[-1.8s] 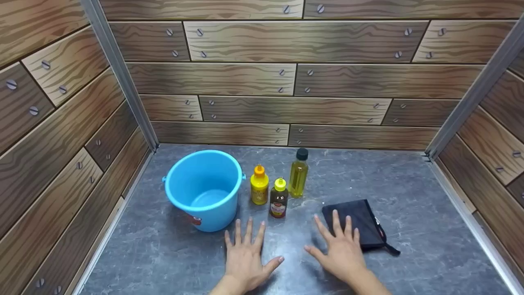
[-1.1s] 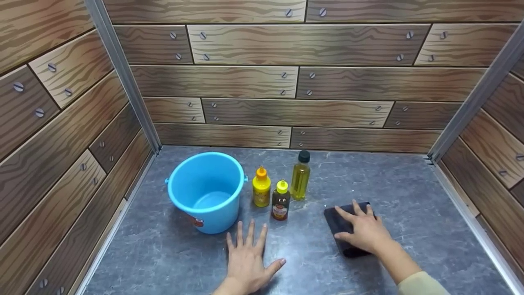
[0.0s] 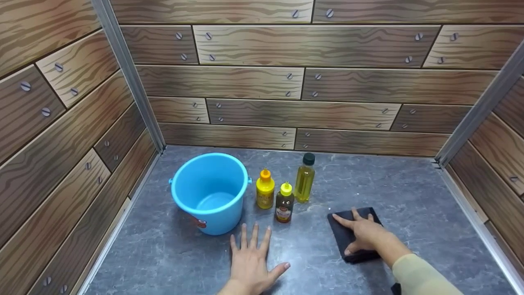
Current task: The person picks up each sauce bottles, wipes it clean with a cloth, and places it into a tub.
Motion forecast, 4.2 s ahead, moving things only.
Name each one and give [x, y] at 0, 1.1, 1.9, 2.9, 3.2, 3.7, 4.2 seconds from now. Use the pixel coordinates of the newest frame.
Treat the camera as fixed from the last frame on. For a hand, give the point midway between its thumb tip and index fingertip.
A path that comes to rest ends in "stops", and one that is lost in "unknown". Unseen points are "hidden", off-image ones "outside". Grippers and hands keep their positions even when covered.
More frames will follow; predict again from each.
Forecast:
dark brown sauce bottle with yellow cap: [284, 205] [284, 205] [284, 205] [287, 205] [289, 214] [288, 223] [285, 225]
black cloth pouch: [355, 234] [356, 241] [342, 245] [324, 238] [323, 238] [309, 233] [298, 226]
left hand: [286, 246] [284, 238] [294, 197] [299, 188] [302, 195] [303, 207] [303, 208]
right hand: [344, 234] [350, 237] [342, 234] [324, 232] [323, 232] [311, 234] [302, 233]

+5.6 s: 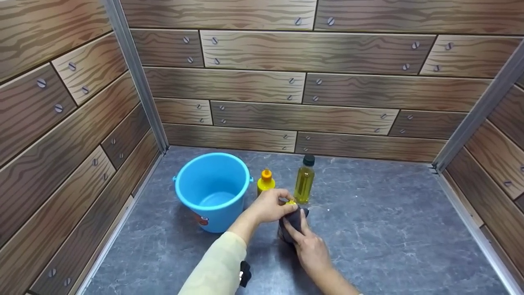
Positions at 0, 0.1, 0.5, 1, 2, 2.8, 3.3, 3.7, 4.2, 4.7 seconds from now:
black cloth pouch: [295, 224] [294, 224] [294, 225] [294, 227] [295, 232] [298, 239] [299, 240] [301, 241] [308, 241] [314, 240]
right hand: [296, 232] [295, 232] [294, 234] [293, 234] [293, 240] [295, 245] [298, 249] [300, 251] [305, 252] [312, 245]

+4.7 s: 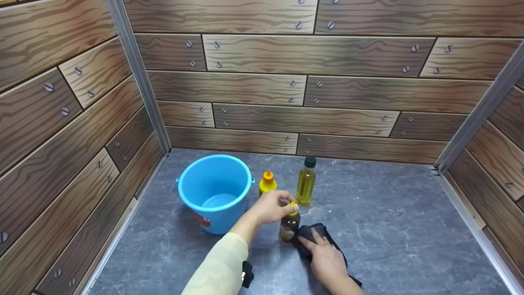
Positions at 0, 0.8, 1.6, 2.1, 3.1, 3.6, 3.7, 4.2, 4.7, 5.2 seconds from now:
black cloth pouch: [315, 241] [315, 227] [299, 227] [293, 221] [291, 222] [292, 224] [292, 224] [292, 225] [291, 226] [295, 231]
right hand: [314, 247] [320, 231] [305, 236] [297, 230] [295, 230] [294, 232] [295, 233] [295, 234] [295, 234] [295, 239]

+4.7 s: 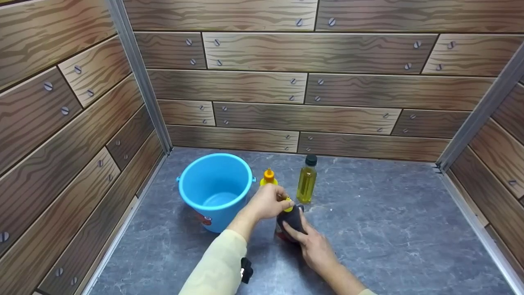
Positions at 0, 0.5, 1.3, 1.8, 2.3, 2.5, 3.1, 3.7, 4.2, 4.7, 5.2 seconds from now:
black cloth pouch: [292, 225] [296, 230] [297, 233] [298, 235] [299, 236] [299, 236] [302, 236] [316, 236] [315, 229] [312, 228] [305, 227]
right hand: [296, 233] [297, 238] [297, 242] [297, 243] [298, 246] [299, 247] [300, 249] [313, 242] [319, 236] [317, 234] [312, 235]

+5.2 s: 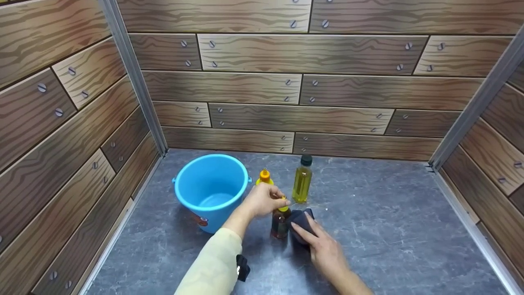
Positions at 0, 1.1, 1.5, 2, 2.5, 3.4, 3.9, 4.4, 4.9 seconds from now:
black cloth pouch: [301, 226] [288, 220] [288, 220] [288, 223] [288, 225] [291, 228] [293, 232] stops
right hand: [307, 234] [293, 228] [292, 228] [293, 230] [292, 233] [293, 237] [293, 241] [295, 244] [295, 246]

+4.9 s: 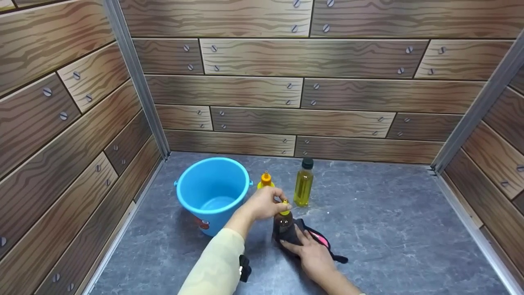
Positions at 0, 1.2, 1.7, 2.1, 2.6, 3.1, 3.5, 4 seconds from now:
black cloth pouch: [298, 238] [313, 238] [314, 233] [314, 232] [311, 231] [302, 229] [294, 223] [291, 221]
right hand: [297, 250] [310, 245] [320, 240] [319, 238] [317, 238] [307, 239] [300, 234] [296, 232]

